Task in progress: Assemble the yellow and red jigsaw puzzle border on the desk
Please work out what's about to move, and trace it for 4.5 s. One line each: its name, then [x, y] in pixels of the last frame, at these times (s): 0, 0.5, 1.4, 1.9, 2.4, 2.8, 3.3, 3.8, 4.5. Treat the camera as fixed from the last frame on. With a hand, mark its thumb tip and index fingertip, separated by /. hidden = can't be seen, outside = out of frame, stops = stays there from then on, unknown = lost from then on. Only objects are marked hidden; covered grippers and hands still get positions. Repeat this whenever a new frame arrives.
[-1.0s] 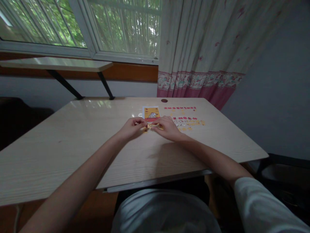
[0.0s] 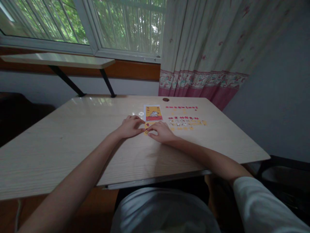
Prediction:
right hand: [148, 135]/[147, 132] [149, 135]/[147, 133] [162, 125]/[161, 122] [162, 126]/[161, 123] [162, 126]/[161, 124] [173, 116]/[171, 114] [195, 113]/[196, 111] [194, 112]/[193, 112] [191, 113]/[190, 111]

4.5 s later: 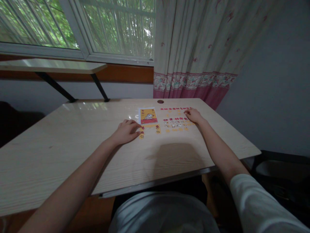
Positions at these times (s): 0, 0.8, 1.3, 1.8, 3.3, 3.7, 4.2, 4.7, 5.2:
small yellow puzzle piece: hidden hidden hidden hidden [168, 115] [167, 115] [168, 116] [160, 116] [146, 127]
right hand: [186, 113]/[185, 112] [185, 113]/[184, 113] [185, 114]/[184, 113] [175, 115]/[174, 113] [168, 115]/[168, 115] [169, 115]/[167, 115] [169, 116]/[169, 116] [161, 117]/[158, 117] [146, 128]/[148, 127]

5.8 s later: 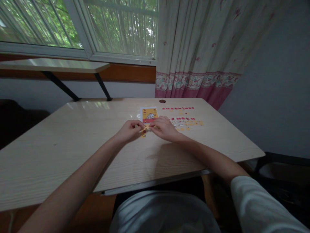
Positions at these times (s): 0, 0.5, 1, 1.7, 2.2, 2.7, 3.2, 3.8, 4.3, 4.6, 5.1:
small yellow puzzle piece: [147, 128] [144, 139] stops
left hand: [145, 126]/[143, 130] [141, 132]/[142, 125] [143, 137]/[143, 127] stops
right hand: [150, 128]/[150, 128] [147, 140]/[147, 140] [147, 139]/[147, 139] [147, 138]/[146, 139] [146, 139]/[145, 139] [147, 139]/[145, 140] [149, 136]/[146, 137] [161, 128]/[160, 126] [173, 117]/[171, 116] [187, 113]/[187, 112] [187, 115]/[188, 115]

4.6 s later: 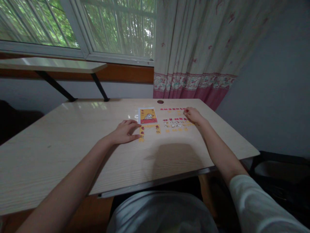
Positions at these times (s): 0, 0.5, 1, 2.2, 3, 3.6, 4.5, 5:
yellow puzzle piece with red spot: [184, 114] [185, 115] [184, 112] [157, 137] stops
small yellow puzzle piece: hidden hidden hidden [179, 114] [180, 115] [162, 123] [160, 130] [159, 134]
left hand: [141, 136]/[140, 127] [141, 136]/[140, 127] [140, 136]/[140, 127] [141, 136]/[140, 127] [140, 136]/[140, 127] [145, 130]/[146, 129] [152, 137]/[154, 137] [153, 143]/[157, 140]
right hand: [185, 114]/[184, 112] [185, 115]/[185, 116] [185, 113]/[185, 112] [164, 127]/[163, 128] [179, 115]/[180, 114] [161, 121]/[162, 120] [160, 129]/[160, 130] [161, 133]/[161, 135]

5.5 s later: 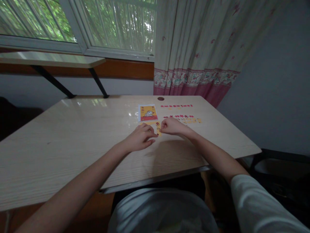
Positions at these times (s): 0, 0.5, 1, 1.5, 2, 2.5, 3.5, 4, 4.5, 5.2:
yellow puzzle edge piece: hidden hidden hidden hidden hidden [181, 112] [181, 112] [181, 112] [178, 110] [149, 124]
left hand: [154, 141]/[158, 137] [155, 141]/[159, 137] [155, 141]/[159, 136] [156, 141]/[159, 136] [153, 137]/[155, 132] [140, 130]/[141, 125] [140, 131]/[142, 125] [140, 131]/[142, 125] [141, 129]/[143, 126] [148, 124]/[147, 127]
right hand: [162, 131]/[163, 132] [162, 131]/[160, 130] [162, 131]/[160, 129] [162, 131]/[159, 128] [161, 129]/[159, 126] [159, 136]/[157, 127] [181, 112]/[181, 110] [182, 112]/[181, 111] [178, 111]/[177, 109] [150, 126]/[149, 122]

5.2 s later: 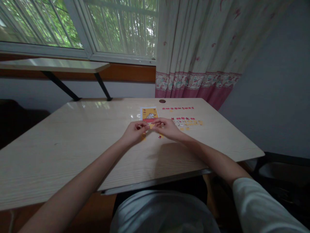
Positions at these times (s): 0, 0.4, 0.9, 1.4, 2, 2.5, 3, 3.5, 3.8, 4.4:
yellow puzzle edge piece: [151, 126] [151, 128] [144, 142] stops
plain yellow puzzle piece: hidden hidden [173, 113] [173, 113] [173, 113] [173, 113] [172, 114] [172, 113] [162, 123] [154, 129]
left hand: [150, 127]/[149, 129] [150, 127]/[148, 130] [141, 135]/[142, 126] [143, 138]/[142, 126] [143, 140]/[144, 126] [144, 136]/[144, 126] [143, 133]/[142, 125] [147, 133]/[146, 126] [150, 132]/[151, 135] [152, 129]/[151, 131]
right hand: [152, 128]/[151, 124] [152, 129]/[152, 126] [145, 141]/[146, 138] [145, 145]/[145, 141] [150, 133]/[151, 132] [174, 111]/[172, 110] [173, 113]/[173, 112] [174, 113]/[173, 112] [163, 123]/[162, 123] [156, 132]/[156, 128]

